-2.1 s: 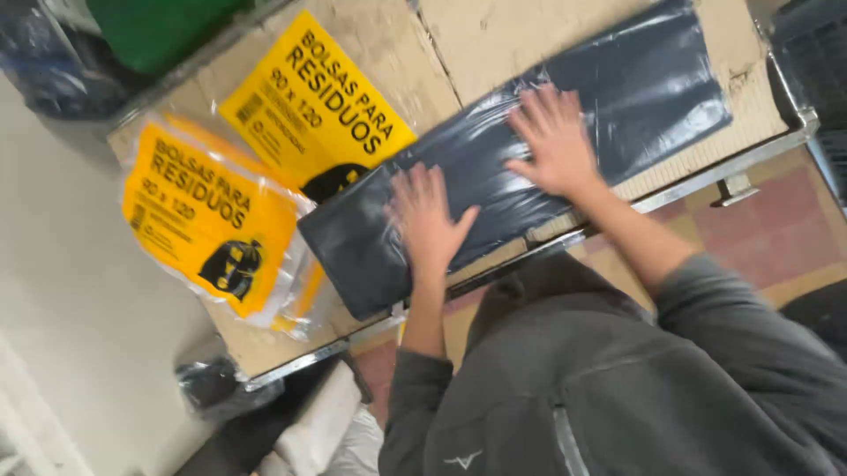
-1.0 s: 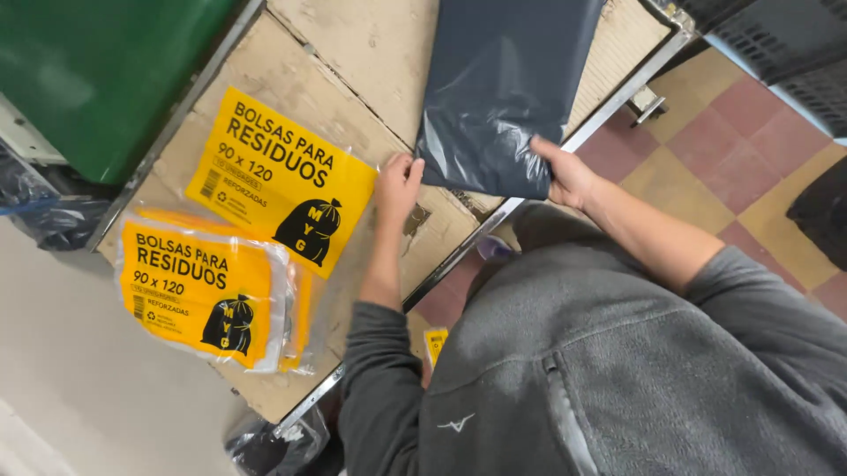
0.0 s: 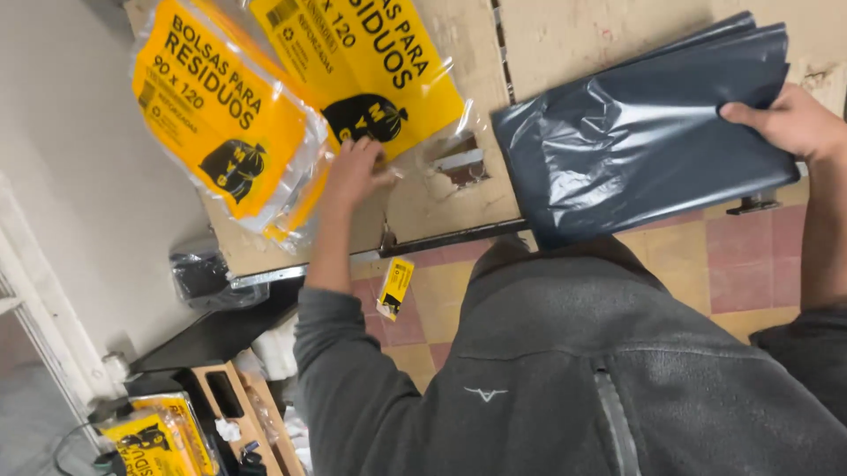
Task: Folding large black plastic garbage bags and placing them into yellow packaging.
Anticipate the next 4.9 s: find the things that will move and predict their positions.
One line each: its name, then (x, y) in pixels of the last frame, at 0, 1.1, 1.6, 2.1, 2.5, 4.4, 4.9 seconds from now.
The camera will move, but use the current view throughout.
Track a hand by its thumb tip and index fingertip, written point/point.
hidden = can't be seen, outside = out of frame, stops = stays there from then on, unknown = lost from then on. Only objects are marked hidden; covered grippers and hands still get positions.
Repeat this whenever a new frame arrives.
black garbage bag bundle: (642, 132) outside (487, 157) (463, 160) (433, 126) (662, 284) hidden
yellow printed packaging sleeve: (364, 66) (297, 69) (247, 94) (247, 127) (238, 124) (703, 287) hidden
left hand: (386, 177)/(378, 157) (333, 150)/(325, 147) (336, 139)/(326, 145) (325, 153)/(317, 161) (325, 165)/(316, 169) unknown
right hand: (719, 112)/(722, 109) outside (552, 123)/(552, 130) (516, 122)/(512, 116) (481, 96)/(478, 93) (721, 325)/(741, 322) unknown

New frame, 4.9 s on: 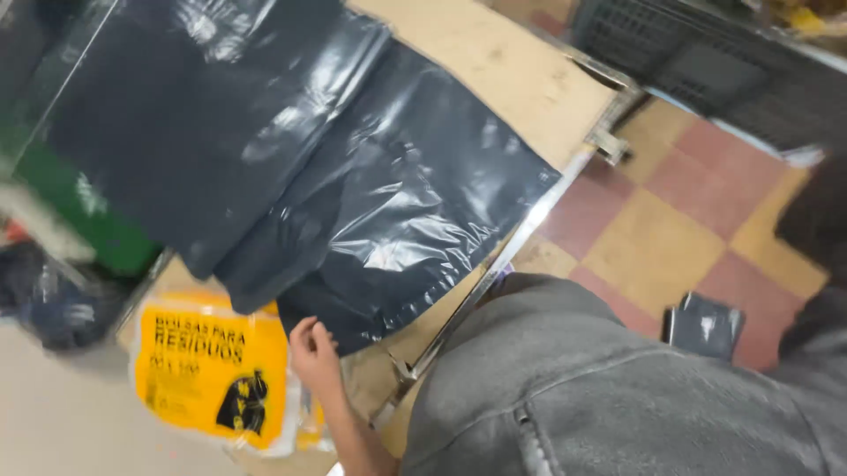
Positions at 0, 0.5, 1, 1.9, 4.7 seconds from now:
black garbage bag bundle: (304, 159) (304, 159) (293, 239) (325, 238) (366, 245)
left hand: (318, 325)/(313, 319) (374, 376)/(374, 373) (379, 315)/(409, 290) (264, 368)/(254, 356) (208, 358)/(197, 357)

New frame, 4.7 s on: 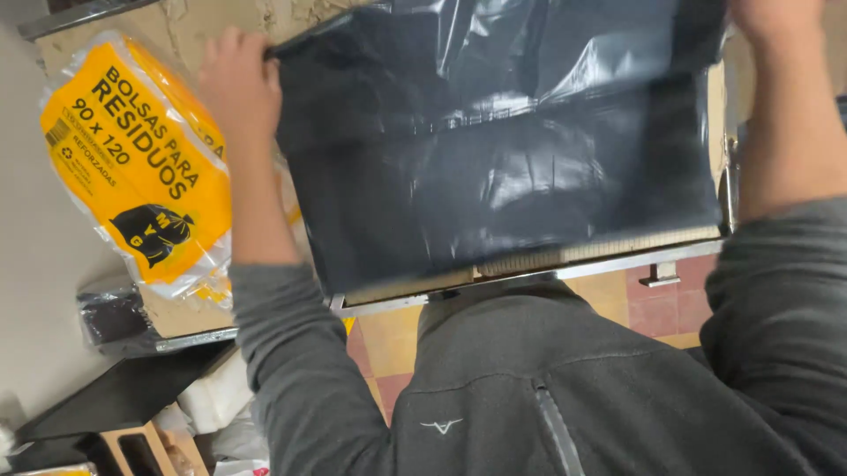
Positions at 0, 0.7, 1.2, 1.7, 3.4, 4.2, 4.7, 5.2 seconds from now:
black garbage bag bundle: (503, 139) (511, 185) (537, 170) (639, 174) (584, 230) (387, 175) (398, 264) (335, 297)
yellow printed packaging sleeve: (139, 165) (139, 165) (139, 165) (139, 165) (200, 212) (172, 233) (161, 257) (189, 255)
left hand: (274, 69)/(268, 55) (490, 195)/(477, 153) (406, 258)/(409, 237) (532, 159)/(522, 174) (241, 220)/(241, 217) (254, 247)/(245, 242) (257, 267)/(240, 259) (252, 307)/(242, 303)

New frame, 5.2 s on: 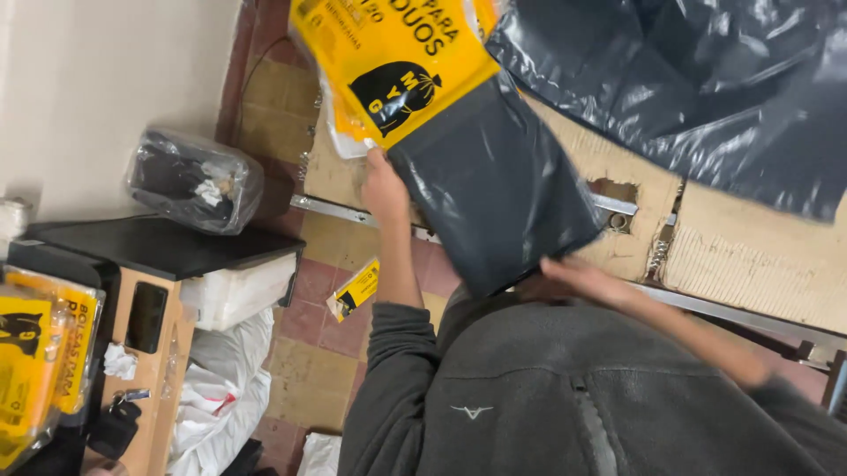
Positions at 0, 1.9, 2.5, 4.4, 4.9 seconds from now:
black garbage bag bundle: (490, 178) outside hidden hidden hidden
yellow printed packaging sleeve: (397, 59) outside hidden hidden hidden
black garbage bag bundle: (688, 86) (688, 86) (688, 86) (671, 166) (675, 34)
left hand: (386, 161)/(379, 153) (820, 363)/outside (489, 235)/(490, 230) (501, 200)/(485, 193) (438, 111)/(416, 117)
right hand: (559, 241)/(554, 236) outside outside outside (820, 185)/(822, 195)

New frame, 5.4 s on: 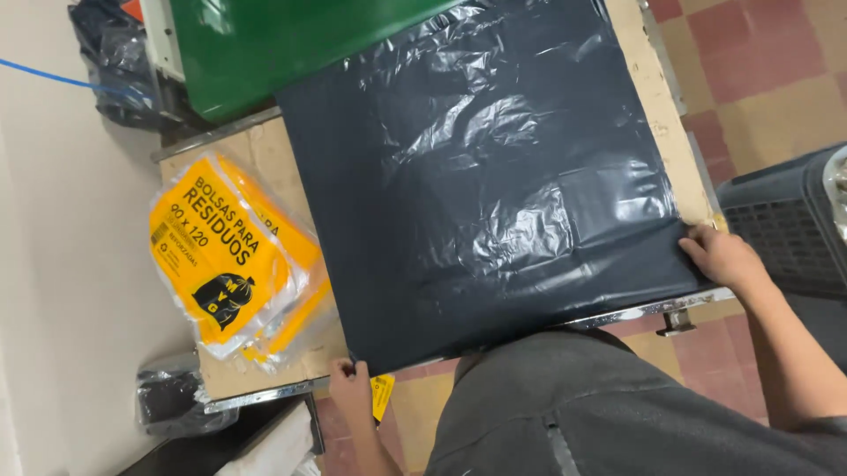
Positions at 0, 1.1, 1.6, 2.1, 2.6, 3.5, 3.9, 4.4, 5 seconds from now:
black garbage bag bundle: (490, 185) (501, 202) (489, 217) (506, 177) (543, 202) (600, 197) (608, 221) (653, 207) (566, 259)
left hand: (355, 356)/(348, 358) (269, 209)/(323, 192) (322, 184)/(324, 160) (320, 199)/(308, 191) (472, 268)/(459, 246) (454, 312)/(442, 270) (522, 250)/(517, 261) (534, 203)/(516, 199) (526, 231)/(521, 217)
right hand: (679, 236)/(692, 236) (648, 142)/(652, 120) unknown

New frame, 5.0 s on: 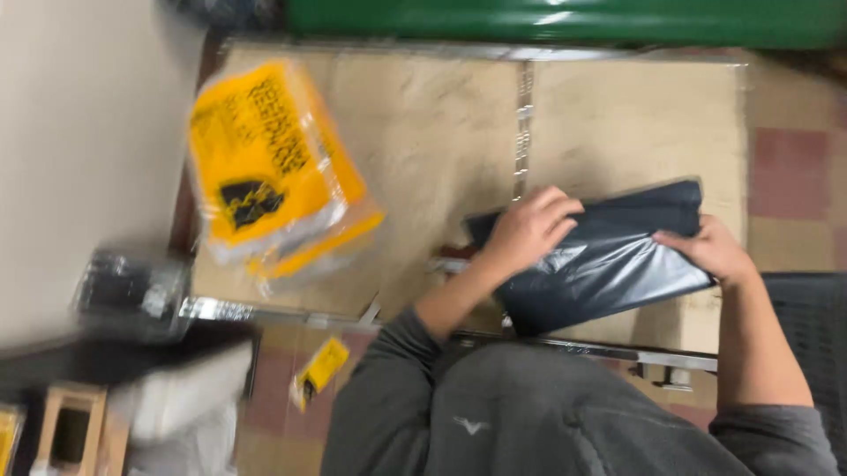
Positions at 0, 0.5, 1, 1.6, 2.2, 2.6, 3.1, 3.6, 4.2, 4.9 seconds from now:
black garbage bag bundle: (602, 258) (601, 239) (542, 258) (406, 149) (724, 228) (709, 208) (600, 294) (575, 253) (510, 248) (519, 248)
yellow printed packaging sleeve: (258, 159) (258, 144) (242, 116) (385, 122) (661, 158) (651, 107) (540, 98) (526, 125) (541, 133) (551, 133)
left hand: (568, 223)/(571, 209) (299, 218)/(291, 201) (310, 164)/(310, 163) (399, 219)/(402, 216) (559, 226)/(563, 209) (580, 172)/(581, 164) (536, 167)/(527, 155) (464, 182)/(465, 170) (453, 165)/(452, 156) (462, 179)/(454, 178)
right hand: (660, 241)/(662, 231) (652, 256)/(654, 260) (588, 275)/(587, 272) (464, 180)/(457, 171) (687, 236)/(702, 222) (744, 229)/(757, 223) (647, 349)/(656, 338) (594, 310)/(596, 303) (565, 206)/(586, 199) (596, 189)/(596, 192)

